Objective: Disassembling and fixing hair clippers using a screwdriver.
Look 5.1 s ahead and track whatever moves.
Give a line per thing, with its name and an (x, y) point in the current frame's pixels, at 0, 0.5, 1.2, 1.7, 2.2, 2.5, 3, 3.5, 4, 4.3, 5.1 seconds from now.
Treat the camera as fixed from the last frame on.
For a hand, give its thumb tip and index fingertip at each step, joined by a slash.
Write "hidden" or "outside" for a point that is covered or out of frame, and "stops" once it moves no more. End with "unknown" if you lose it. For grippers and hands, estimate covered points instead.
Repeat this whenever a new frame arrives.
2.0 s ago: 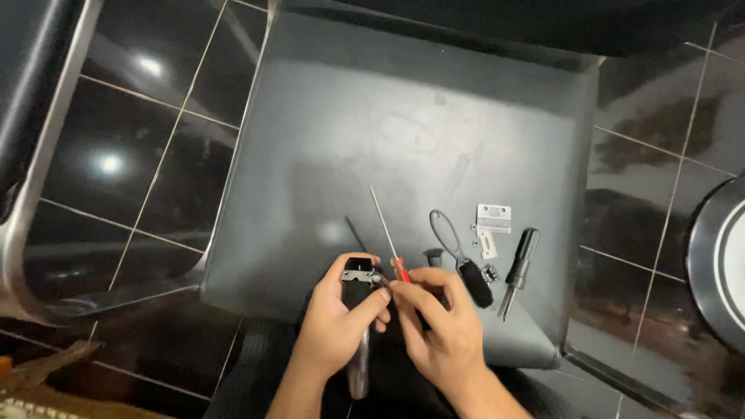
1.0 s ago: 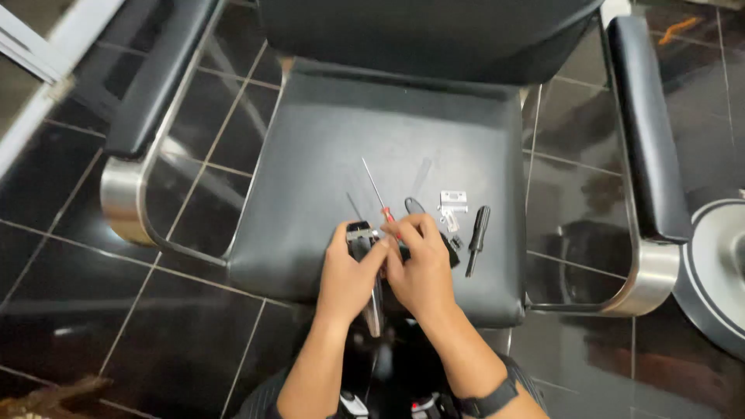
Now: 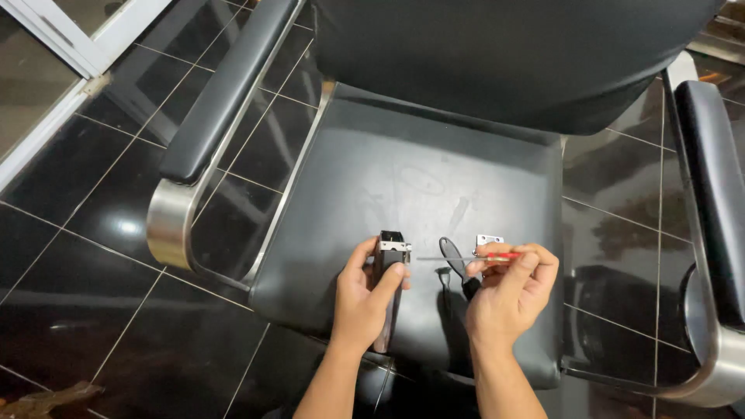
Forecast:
black and silver hair clipper: (388, 289) (378, 295) (385, 295) (393, 307) stops
small red-handled screwdriver: (475, 257) (472, 245) (442, 268) stops
black-handled screwdriver: hidden hidden (526, 284) (509, 266) (474, 267) (460, 268) (457, 268) stops
left hand: (399, 267)/(393, 242) (370, 258)/(390, 250) (391, 261)/(396, 257) (406, 274)/(411, 264) (403, 274)/(405, 262) stops
right hand: (530, 255)/(518, 250) (504, 245)/(501, 233) (513, 277)/(550, 271) (512, 255)/(517, 240) (506, 271)/(514, 257) (485, 272)/(495, 257) (479, 272)/(491, 260) (482, 266)/(496, 256) (477, 261)/(486, 259) (484, 256)/(480, 266) (478, 262)/(476, 262)

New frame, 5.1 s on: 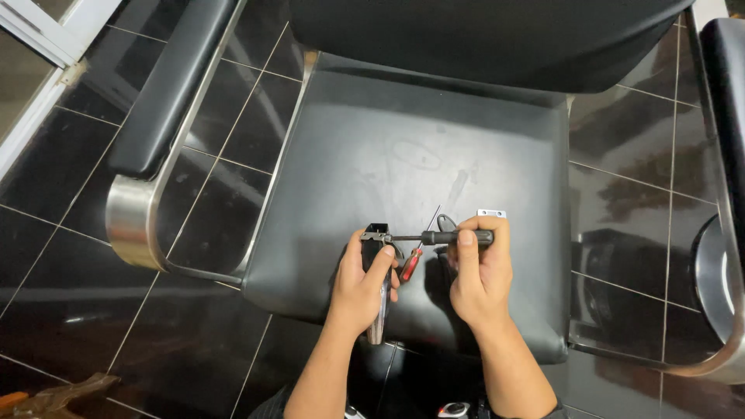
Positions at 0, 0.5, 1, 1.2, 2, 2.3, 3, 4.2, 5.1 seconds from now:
black-handled screwdriver: (443, 237) (439, 232) (436, 231) stops
right hand: (465, 231)/(464, 232) (452, 233)/(496, 223) (453, 234)/(487, 226) (454, 237)/(487, 225) (462, 236)/(483, 233) (464, 235)/(482, 227) stops

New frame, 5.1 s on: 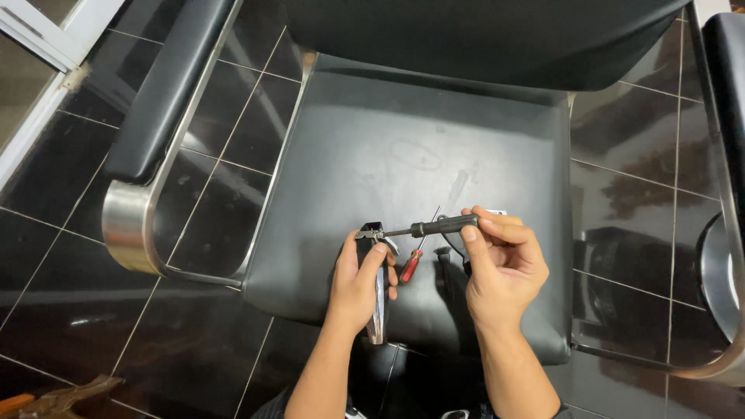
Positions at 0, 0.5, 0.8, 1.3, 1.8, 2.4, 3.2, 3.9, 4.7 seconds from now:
right hand: (468, 231)/(483, 223) (468, 231)/(478, 215) (471, 229)/(478, 218) (467, 233)/(483, 230) (469, 229)/(491, 222) (473, 228)/(482, 217) (467, 231)/(496, 218) (467, 231)/(485, 220) (477, 228)/(493, 210)

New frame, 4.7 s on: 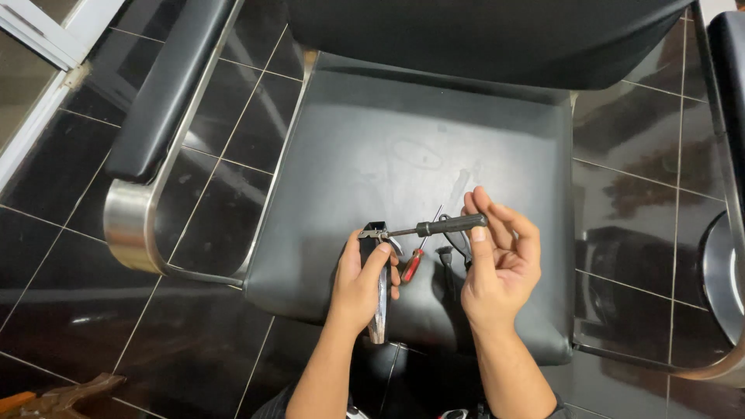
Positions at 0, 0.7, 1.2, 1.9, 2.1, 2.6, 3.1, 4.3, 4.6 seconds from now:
right hand: (478, 227)/(493, 208) (462, 232)/(479, 210) (466, 229)/(488, 215) (467, 229)/(486, 217) (468, 229)/(485, 217) stops

